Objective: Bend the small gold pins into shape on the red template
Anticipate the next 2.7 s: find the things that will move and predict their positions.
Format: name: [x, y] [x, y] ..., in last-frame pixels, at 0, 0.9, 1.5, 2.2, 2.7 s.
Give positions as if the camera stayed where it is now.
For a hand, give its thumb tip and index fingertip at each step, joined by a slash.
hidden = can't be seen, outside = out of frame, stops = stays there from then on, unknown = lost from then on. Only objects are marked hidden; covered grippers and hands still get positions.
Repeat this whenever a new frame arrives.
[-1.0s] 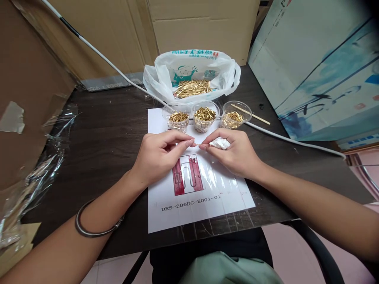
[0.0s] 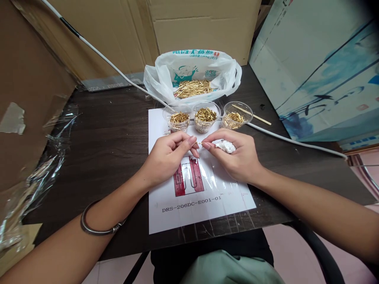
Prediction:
left hand: [199, 139]/[198, 152] [200, 141]/[198, 153] [201, 144]/[197, 157] [199, 142]/[202, 142] [201, 142]/[203, 140]

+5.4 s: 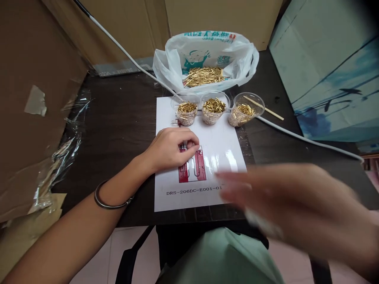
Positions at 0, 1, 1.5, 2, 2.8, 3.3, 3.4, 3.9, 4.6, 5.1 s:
crumpled white wad: [264, 225] [220, 142] [221, 143] [220, 143] hidden hidden hidden hidden hidden hidden
right hand: [250, 219]/[243, 213] [206, 146]/[204, 148] [208, 147]/[205, 148] [207, 148]/[205, 148] [208, 139]/[207, 147] [208, 143]/[206, 147] [207, 144]/[206, 147] [206, 145]/[208, 149] stops

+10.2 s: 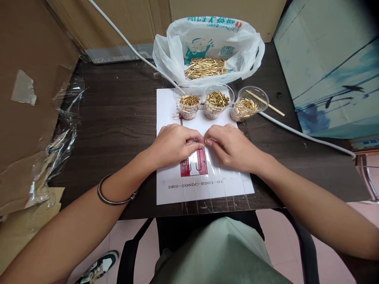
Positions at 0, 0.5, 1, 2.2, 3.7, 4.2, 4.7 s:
right hand: [210, 143]/[208, 146] [209, 142]/[208, 146] [208, 143]/[207, 147] [248, 99]/[249, 99] unknown

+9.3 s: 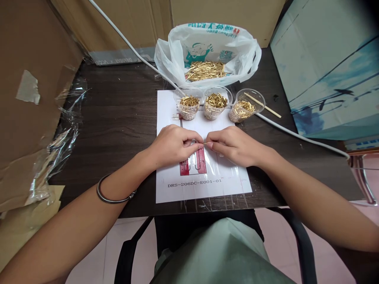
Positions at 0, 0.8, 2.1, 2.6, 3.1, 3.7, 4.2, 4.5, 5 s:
left hand: [201, 146]/[201, 146] [203, 146]/[205, 146] [202, 145]/[205, 146] [202, 146]/[206, 147] [202, 146]/[206, 148] [202, 146]/[206, 147] [201, 145]/[205, 146] [201, 138]/[203, 139] [199, 137]/[202, 139]
right hand: [209, 145]/[218, 152] [211, 143]/[222, 150] [208, 142]/[216, 149] [209, 144]/[215, 150] [210, 145]/[217, 153] [209, 146]/[215, 153] [207, 144]/[209, 149] [211, 144]/[210, 147] [207, 147]/[205, 146]

